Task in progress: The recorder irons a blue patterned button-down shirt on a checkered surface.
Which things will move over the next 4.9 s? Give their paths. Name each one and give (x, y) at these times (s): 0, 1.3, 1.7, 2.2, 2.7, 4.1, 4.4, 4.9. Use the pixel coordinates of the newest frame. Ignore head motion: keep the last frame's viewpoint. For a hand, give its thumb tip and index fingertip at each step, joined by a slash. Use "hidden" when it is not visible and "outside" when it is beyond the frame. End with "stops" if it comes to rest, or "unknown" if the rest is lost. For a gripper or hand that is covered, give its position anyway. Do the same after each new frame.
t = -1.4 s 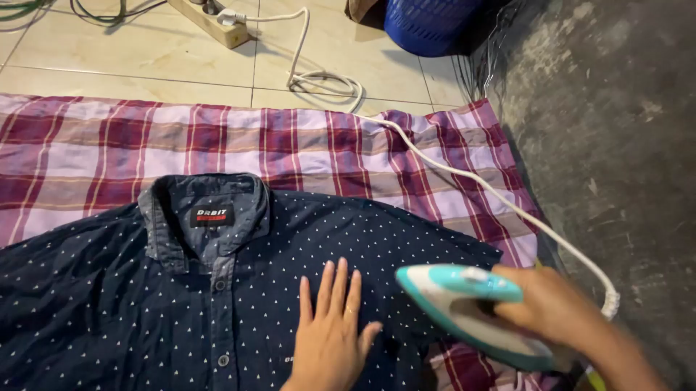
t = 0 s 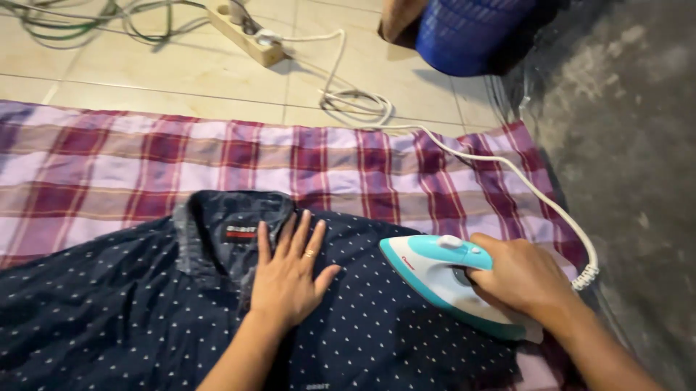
teal and white electric iron: (468, 282) (450, 217) (393, 181) (445, 229) (419, 277) (373, 254) (446, 296) (465, 330)
left hand: (338, 268)/(318, 219) (337, 268)/(317, 219) (333, 269)/(313, 219) (331, 266)/(309, 216) (314, 265)/(299, 216) (269, 231)/(261, 230) (266, 231)/(257, 228) (267, 244)/(243, 211)
right hand: (470, 265)/(469, 253) (458, 205)/(451, 185) (397, 167)/(398, 153) (465, 216)/(464, 196) (438, 263)/(440, 251) (382, 235)/(384, 228) (461, 277)/(462, 269) (501, 330)/(487, 313)

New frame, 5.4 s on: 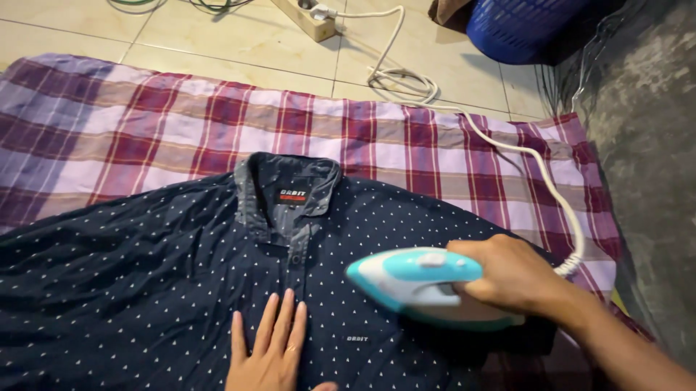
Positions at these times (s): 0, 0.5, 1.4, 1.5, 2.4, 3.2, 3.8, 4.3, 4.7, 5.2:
teal and white electric iron: (435, 287) (408, 342) (358, 330) (338, 329) (400, 355) (385, 318) (375, 268) (436, 255) (379, 255) (248, 300)
left hand: (332, 380)/(296, 307) outside/(265, 314) outside/(262, 320) outside/(260, 339) outside (298, 237)/(296, 232) (278, 222)/(279, 223) (131, 268)/(117, 233) (87, 234)/(72, 207) (89, 222)/(78, 218)
right hand: (454, 284)/(447, 271) (436, 352)/(426, 328) (374, 326)/(376, 306) (361, 325)/(360, 305) (404, 340)/(420, 332) (403, 300)/(415, 294) (385, 245)/(399, 238) (455, 251)/(461, 232) (402, 262)/(408, 250) (250, 297)/(290, 277)

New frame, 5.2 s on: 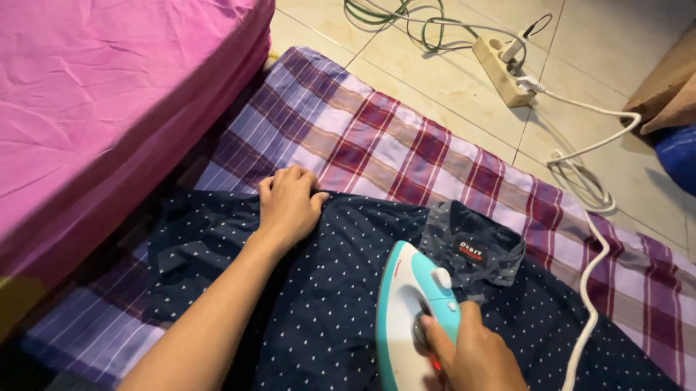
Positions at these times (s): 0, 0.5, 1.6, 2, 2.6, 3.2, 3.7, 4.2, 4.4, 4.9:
teal and white electric iron: (419, 321) (430, 290) (417, 279) (411, 262) (404, 283) (368, 303) (370, 244) (337, 309) (324, 284) (310, 254)
left hand: (326, 196)/(317, 188) (328, 192)/(317, 183) (321, 186)/(313, 187) (319, 187)/(312, 188) (320, 185)/(311, 186) (317, 186)/(309, 188) (276, 205)/(276, 190) (253, 249)/(243, 202) (248, 247)/(235, 200) (202, 252)/(186, 209)
right hand: (428, 322)/(461, 321) (436, 277)/(472, 282) (423, 251)/(453, 259) (414, 230)/(444, 236) (414, 270)/(437, 259) (380, 323)/(396, 298) (372, 217)/(391, 212) (365, 338)/(373, 298) (336, 292)/(359, 271) (307, 242)/(319, 230)

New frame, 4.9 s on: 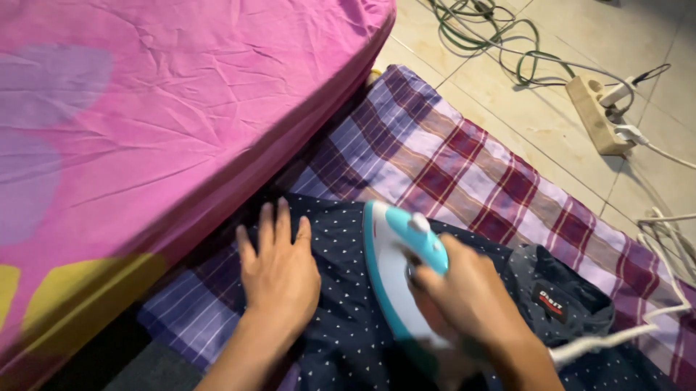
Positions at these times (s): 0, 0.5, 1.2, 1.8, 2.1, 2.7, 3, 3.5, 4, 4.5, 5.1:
teal and white electric iron: (415, 280) (382, 290) (360, 278) (454, 288) (411, 335) (367, 337) (424, 331) (540, 351) outside outside outside
navy patterned button-down shirt: (440, 315) (440, 315) (436, 311) (441, 318) (435, 310) (443, 325) (443, 331) (456, 346) (487, 358) stops
left hand: (308, 253)/(301, 210) (254, 293)/(235, 292) (273, 274)/(242, 282) (257, 271)/(250, 274) (254, 261)/(247, 264) (257, 255)/(248, 255) (260, 251)/(251, 248) (314, 223)/(306, 201) (452, 267)/(469, 238) (494, 262)/(513, 236) (489, 251)/(498, 235)
right hand: (416, 268)/(425, 258) (394, 295)/(413, 283) (363, 268)/(386, 261) (462, 270)/(480, 263) (436, 361)/(449, 345) (379, 362)/(398, 328) (440, 337)/(460, 321) (555, 341)/(562, 345) outside outside outside

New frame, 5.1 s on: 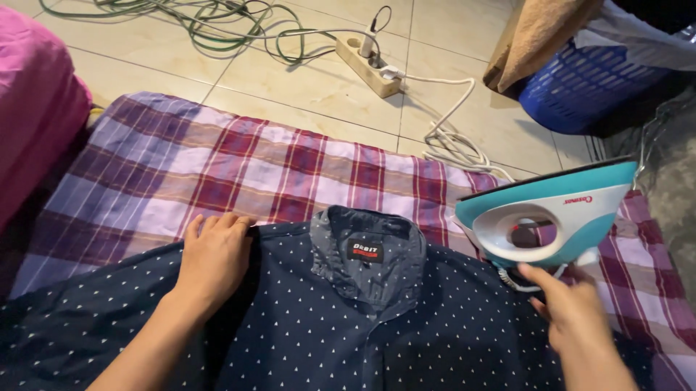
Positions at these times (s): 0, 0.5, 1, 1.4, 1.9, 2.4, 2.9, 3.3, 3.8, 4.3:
navy patterned button-down shirt: (348, 317) (340, 317) (366, 341) (398, 353) (370, 347) (345, 339) (356, 339) (351, 340) (344, 341) (338, 343)
left hand: (247, 239)/(250, 219) (234, 242)/(231, 232) (295, 264)/(288, 257) (325, 276)/(321, 256) (178, 271)/(167, 271) (199, 236)/(194, 243) (163, 332)/(166, 353) (197, 355)/(189, 351) (167, 322)/(170, 319) (211, 268)/(201, 261)
right hand: (524, 268)/(546, 259) (389, 248)/(420, 212) (511, 319)/(520, 301) (594, 389)/(608, 363) (396, 300)/(398, 278) (355, 280)/(361, 266) outside outside/(235, 370) outside outside

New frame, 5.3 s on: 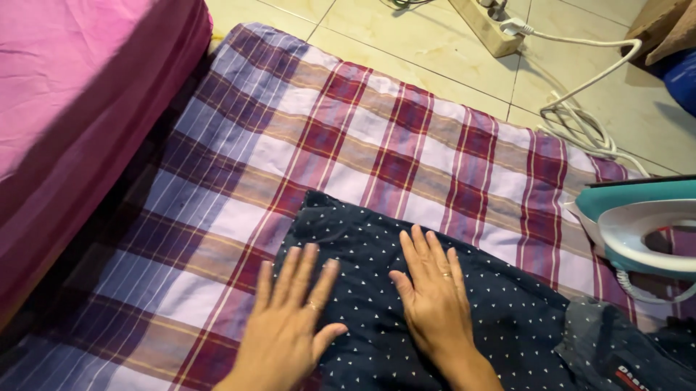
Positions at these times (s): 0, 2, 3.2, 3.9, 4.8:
teal and white electric iron: (648, 228) hidden (377, 316) (292, 313) (316, 287)
left hand: (344, 326)/(330, 260) (263, 289)/(246, 284) (247, 319)/(230, 321) (234, 328)/(220, 328) (251, 314)/(224, 305)

